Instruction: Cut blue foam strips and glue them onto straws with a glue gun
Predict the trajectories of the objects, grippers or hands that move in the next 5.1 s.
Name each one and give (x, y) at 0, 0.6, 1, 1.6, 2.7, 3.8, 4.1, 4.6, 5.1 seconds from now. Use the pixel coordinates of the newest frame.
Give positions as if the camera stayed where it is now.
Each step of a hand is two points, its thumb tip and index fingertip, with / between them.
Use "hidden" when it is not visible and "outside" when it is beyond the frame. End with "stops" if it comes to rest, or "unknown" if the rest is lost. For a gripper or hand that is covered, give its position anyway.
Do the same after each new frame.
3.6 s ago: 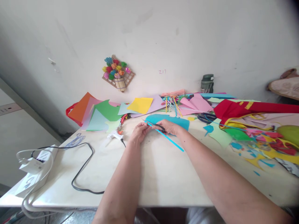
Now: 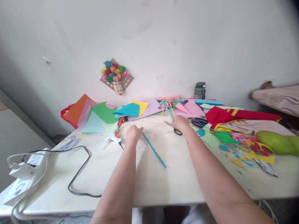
long blue foam strip: (154, 150) (147, 152) (148, 150) (150, 151) (154, 151) (154, 152) (153, 152) (154, 149) (152, 150)
small yellow foam cutout: (187, 122) (187, 122) (187, 122) (187, 122) hidden hidden (161, 120) (154, 125) (154, 126)
left hand: (142, 128)/(137, 129) (152, 127)/(150, 131) (153, 128)/(152, 130) (156, 130)/(156, 131) (155, 128)/(154, 129) (157, 128)/(155, 130) (154, 128)/(153, 129) stops
right hand: (174, 123)/(174, 122) (159, 122)/(158, 124) (155, 123)/(154, 126) (154, 127)/(154, 127) (173, 117)/(171, 118) (181, 118)/(180, 118) (162, 117)/(162, 118) (156, 122)/(156, 123) (159, 125)/(153, 121)

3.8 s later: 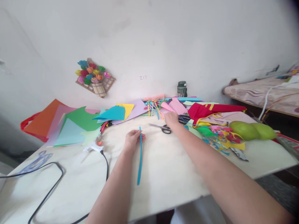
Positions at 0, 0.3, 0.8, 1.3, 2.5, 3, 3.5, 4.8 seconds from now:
long blue foam strip: (141, 156) (140, 156) (140, 153) (138, 154) (125, 150) (105, 162) (108, 161) (124, 159)
small yellow foam cutout: hidden (146, 121) (139, 127) (140, 128) (134, 134) stops
white hot glue gun: (93, 148) (93, 148) (93, 148) (93, 148) (93, 148) (102, 133) (110, 118) (141, 122)
left hand: (143, 130)/(141, 132) (139, 130)/(139, 132) (137, 130)/(136, 130) (137, 130)/(136, 130) (115, 131)/(115, 131) (89, 134)/(89, 134) (100, 124)/(102, 123) (128, 132)/(127, 133)
right hand: (167, 117)/(165, 117) (147, 118)/(147, 119) (141, 124)/(142, 125) (145, 127)/(139, 123) (134, 130)/(137, 129) (96, 145)/(96, 147) (111, 122)/(112, 123) (144, 124)/(143, 130)

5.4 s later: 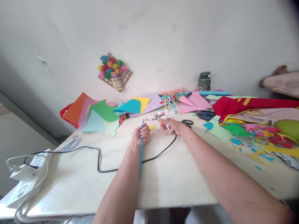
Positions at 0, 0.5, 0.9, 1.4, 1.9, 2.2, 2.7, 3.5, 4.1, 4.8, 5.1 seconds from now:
long blue foam strip: (142, 149) (142, 150) (141, 150) (142, 150) (141, 150) (141, 149) (134, 142) (144, 144) (149, 148) (151, 150) (151, 150)
small yellow foam cutout: (152, 127) (152, 127) (152, 127) (152, 127) (152, 127) (152, 127) (152, 127) (152, 127) (150, 126) (156, 121) (156, 120)
white hot glue gun: (159, 116) (159, 116) (159, 116) (159, 115) (159, 116) (159, 115) (146, 118) (131, 129) stops
left hand: (145, 124)/(144, 125) (146, 125)/(144, 125) (145, 124)/(144, 125) (146, 125)/(145, 126) (145, 125)/(144, 126) (143, 124)/(142, 125) (113, 121)/(118, 121) (137, 120)/(137, 120) (147, 123)/(147, 124) (157, 123)/(156, 126) (158, 124)/(157, 127)
right hand: (161, 120)/(162, 125) (160, 119)/(163, 125) (160, 120)/(163, 125) (160, 120)/(163, 125) (160, 120)/(162, 125) (160, 120)/(162, 125) (148, 125)/(146, 122) (154, 123)/(155, 122) (153, 127)/(153, 126) (157, 121)/(157, 120) (158, 121)/(156, 119)

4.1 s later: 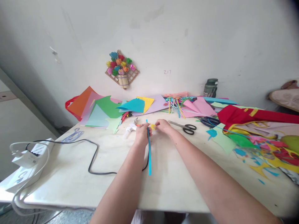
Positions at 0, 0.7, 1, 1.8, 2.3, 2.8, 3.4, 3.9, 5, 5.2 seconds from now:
small yellow foam cutout: (153, 126) (160, 122) (161, 121) (161, 123) (160, 123) (161, 123) stops
left hand: (150, 123)/(150, 124) (160, 125)/(159, 128) (161, 125)/(160, 128) stops
right hand: (155, 128)/(155, 127) (160, 123)/(159, 121) (161, 122)/(159, 120) (161, 124)/(159, 122) (161, 124)/(159, 123) stops

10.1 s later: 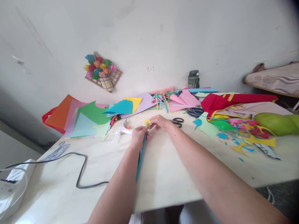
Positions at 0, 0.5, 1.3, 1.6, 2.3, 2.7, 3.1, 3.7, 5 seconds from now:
long blue foam strip: (142, 152) (142, 152) (142, 152) (142, 153) (142, 152) (143, 152) (152, 142) (159, 131) (160, 132)
small yellow foam cutout: (148, 123) (148, 123) (147, 123) (147, 123) (148, 122) (147, 122) (146, 115) (153, 110) (152, 109)
pink paper cone with green trim: (177, 100) (177, 100) (177, 100) (177, 100) (177, 100) (177, 100) (177, 100) (178, 98) (169, 89)
left hand: (150, 126)/(149, 129) (150, 126)/(149, 129) (150, 126)/(149, 129) (150, 126)/(149, 129) (150, 126)/(149, 129) (149, 125)/(148, 128) (149, 119)/(149, 120) (156, 113)/(156, 114) (156, 112)/(156, 115)
right hand: (149, 123)/(149, 125) (149, 123)/(149, 125) (149, 125)/(149, 125) (149, 125)/(149, 125) (149, 124)/(149, 125) (150, 117)/(150, 120) (160, 105)/(159, 109) (185, 102)/(184, 100) (171, 95)/(172, 95)

